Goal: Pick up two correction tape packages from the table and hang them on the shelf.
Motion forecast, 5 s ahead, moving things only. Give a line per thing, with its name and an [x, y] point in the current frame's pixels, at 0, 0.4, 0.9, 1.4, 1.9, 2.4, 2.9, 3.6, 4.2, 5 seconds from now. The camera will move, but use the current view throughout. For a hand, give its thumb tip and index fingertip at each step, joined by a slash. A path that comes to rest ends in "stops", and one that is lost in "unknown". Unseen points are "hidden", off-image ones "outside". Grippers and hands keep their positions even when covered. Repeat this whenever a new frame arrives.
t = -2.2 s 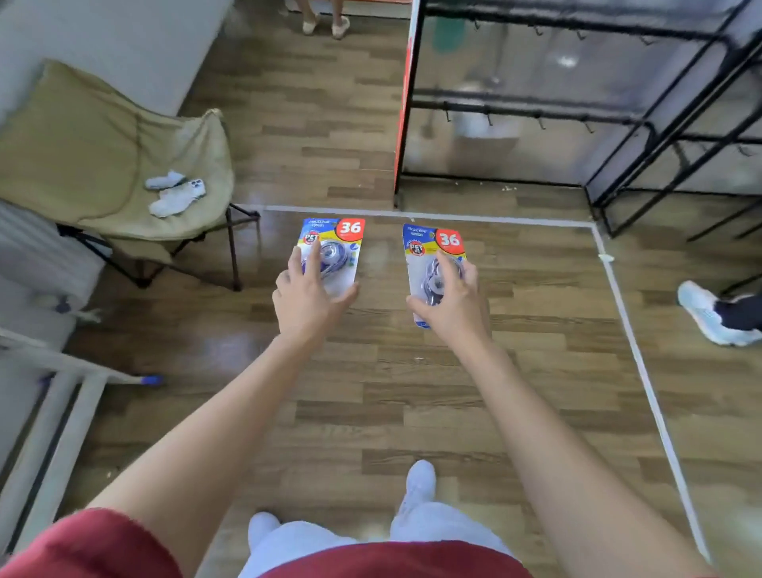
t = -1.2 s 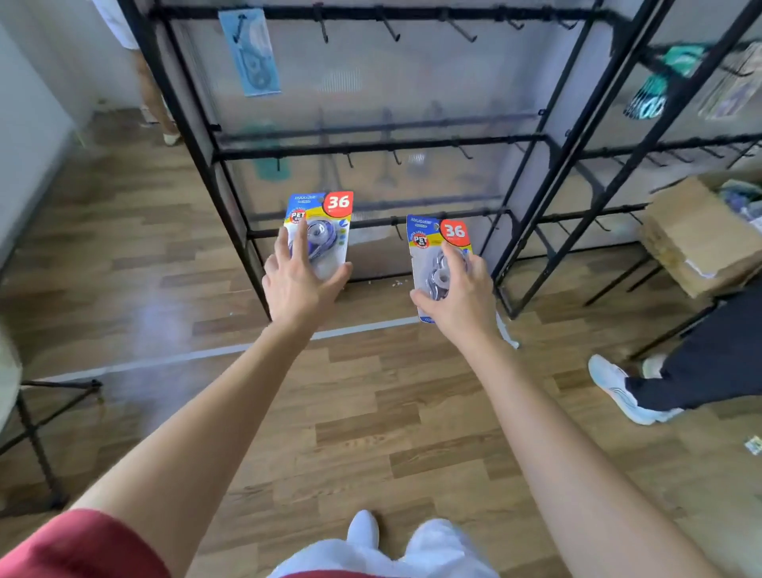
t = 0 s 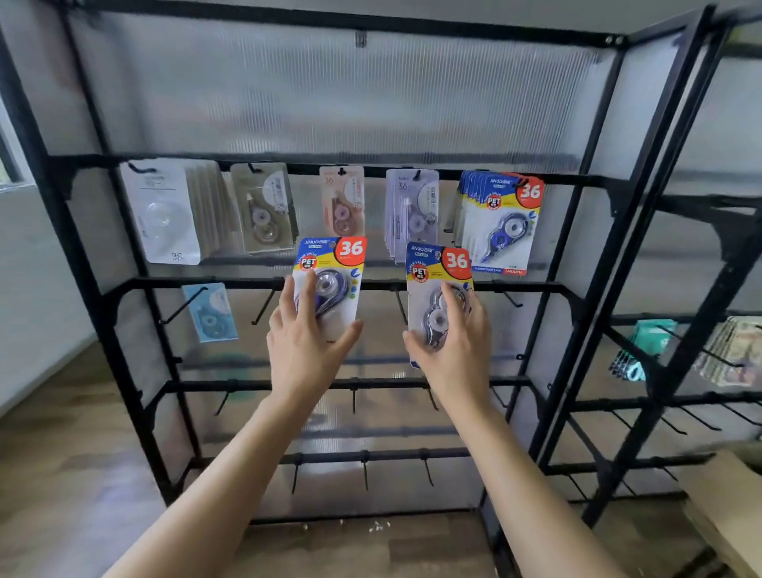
blue and yellow 36 correction tape package with blue dispenser: [327, 286] [370, 263] [420, 245] [428, 245] [443, 252] [361, 310] [248, 351] [252, 361] [247, 359] [271, 313]
blue and yellow 36 correction tape package with dark dispenser: [438, 300] [480, 271] [523, 228] [509, 230] [507, 241] stops
left hand: [356, 320]/[307, 269] [397, 295]/[351, 245] [444, 273]/[405, 228] [452, 272]/[413, 228] [468, 282]/[429, 236] [390, 335]/[344, 298] [273, 374]/[234, 337] [271, 393]/[242, 353] [268, 383]/[235, 345] [287, 333]/[259, 303]
right hand: [407, 334]/[443, 288] [448, 298]/[487, 256] [498, 253]/[533, 214] [491, 271]/[512, 224] [516, 301]/[529, 263] [450, 337]/[455, 296] [344, 355]/[352, 315] [323, 351]/[336, 312] [318, 344]/[332, 304] [331, 300]/[339, 267]

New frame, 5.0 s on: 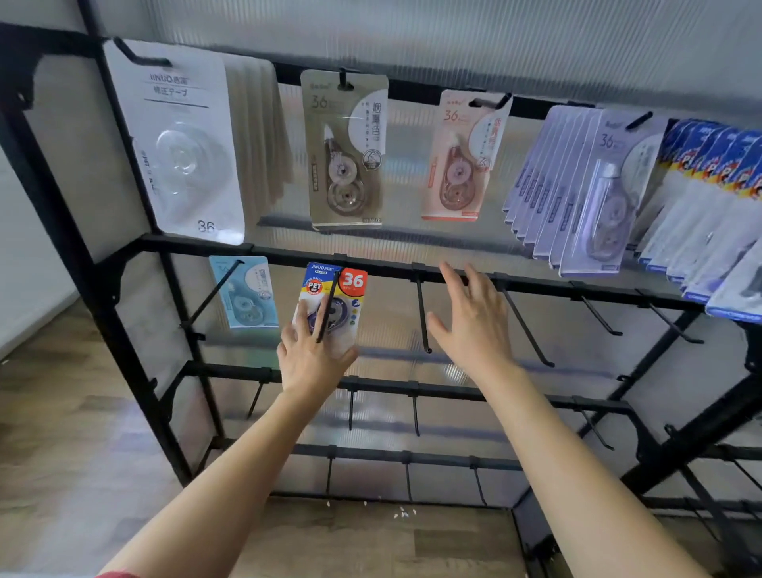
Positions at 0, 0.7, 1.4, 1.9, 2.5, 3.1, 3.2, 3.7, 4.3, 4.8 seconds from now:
left hand: [354, 341]/[317, 294] [339, 399]/[305, 344] outside unknown
right hand: [429, 309]/[445, 258] [437, 384]/[459, 327] outside unknown

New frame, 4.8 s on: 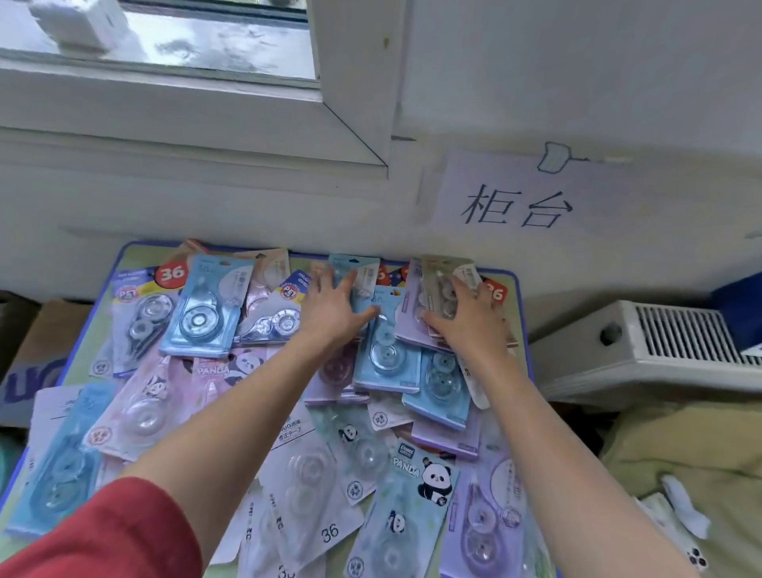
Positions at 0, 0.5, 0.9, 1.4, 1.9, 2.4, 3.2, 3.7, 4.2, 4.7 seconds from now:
light blue correction tape package: [354, 284] [353, 282] [350, 262] [326, 328] outside outside hidden hidden hidden hidden
olive-gray correction tape package: [450, 290] [448, 288] [448, 289] [426, 375] outside outside hidden hidden hidden hidden
left hand: [377, 303]/[350, 263] [374, 296]/[351, 258] [371, 285]/[355, 243] [341, 361]/[335, 312] outside/[363, 576] outside unknown
right hand: [421, 309]/[457, 271] [417, 295]/[449, 273] [418, 298]/[447, 274] [391, 393]/[431, 355] outside outside unknown

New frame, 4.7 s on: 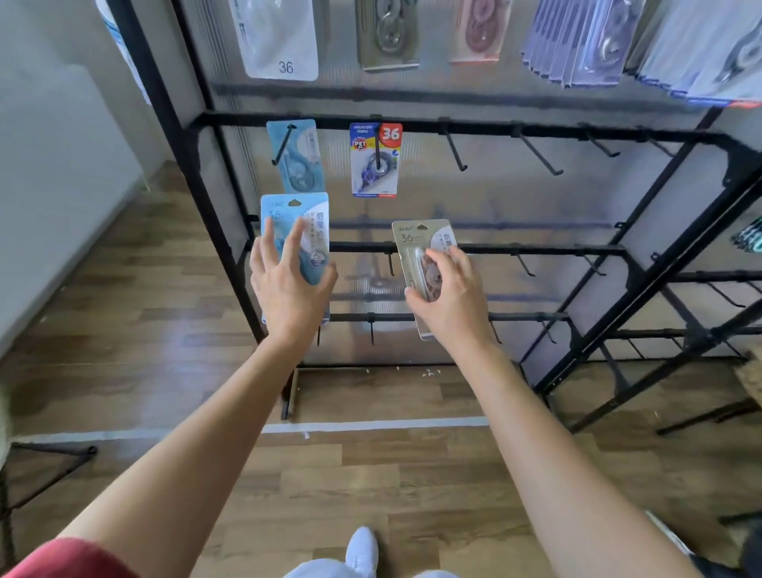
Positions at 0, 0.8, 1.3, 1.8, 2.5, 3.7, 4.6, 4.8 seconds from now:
light blue correction tape package: [295, 250] [279, 201] [290, 169] [297, 157] stops
olive-gray correction tape package: [429, 274] [401, 229] [404, 227] [410, 220] [415, 203] outside [390, 5] [390, 5]
left hand: [328, 263]/[299, 219] [309, 214]/[282, 177] [316, 185]/[290, 149] [320, 177]/[295, 138] [296, 177]/[252, 128] [301, 147]/[277, 112] [303, 210]/[269, 152] [309, 280]/[280, 231]
right hand: [407, 287]/[427, 250] [385, 242]/[398, 210] [390, 235]/[404, 204] [395, 231]/[408, 200] [394, 221]/[415, 181] [374, 14]/outside [372, 157]/[393, 97] [380, 230]/[397, 177]

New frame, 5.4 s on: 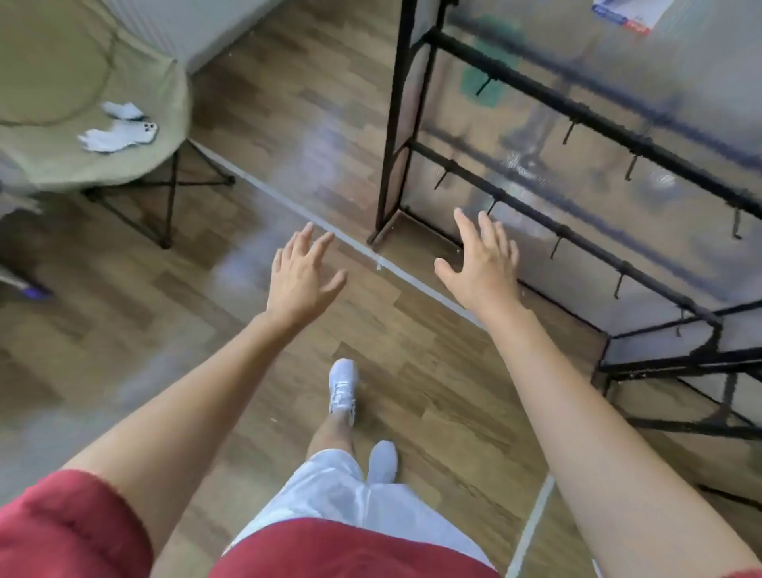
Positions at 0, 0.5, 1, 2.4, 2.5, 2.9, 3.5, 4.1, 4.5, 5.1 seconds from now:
left hand: [343, 269]/[329, 229] [12, 444]/outside outside outside outside outside outside outside outside outside
right hand: [440, 256]/[461, 207] [97, 386]/[89, 324] outside outside outside outside outside outside outside outside

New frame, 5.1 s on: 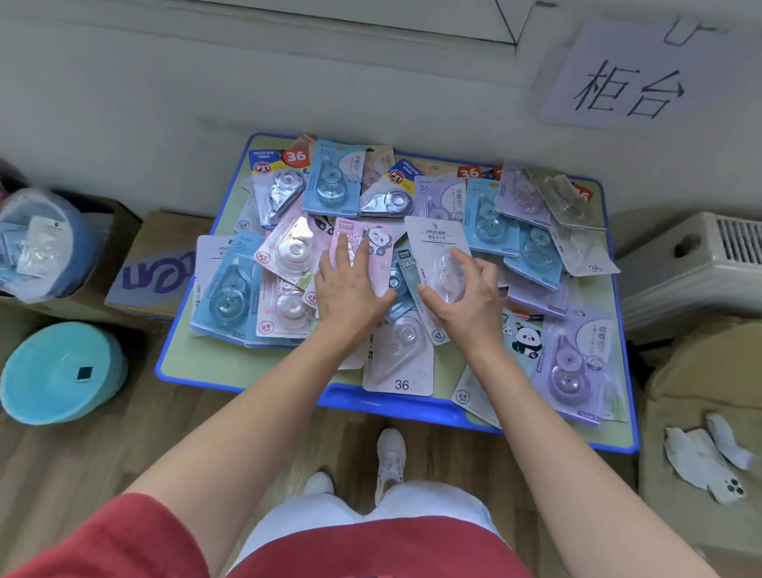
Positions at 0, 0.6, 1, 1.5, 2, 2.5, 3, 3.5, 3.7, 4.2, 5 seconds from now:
pink panda correction tape package: [354, 262] [370, 365] outside outside hidden hidden hidden hidden hidden hidden hidden
white correction tape package: [441, 267] [454, 443] outside outside hidden hidden hidden hidden hidden hidden hidden
left hand: [393, 285]/[360, 234] [377, 413]/[384, 343] outside outside unknown
right hand: [420, 285]/[450, 248] [409, 465]/[468, 445] outside outside unknown

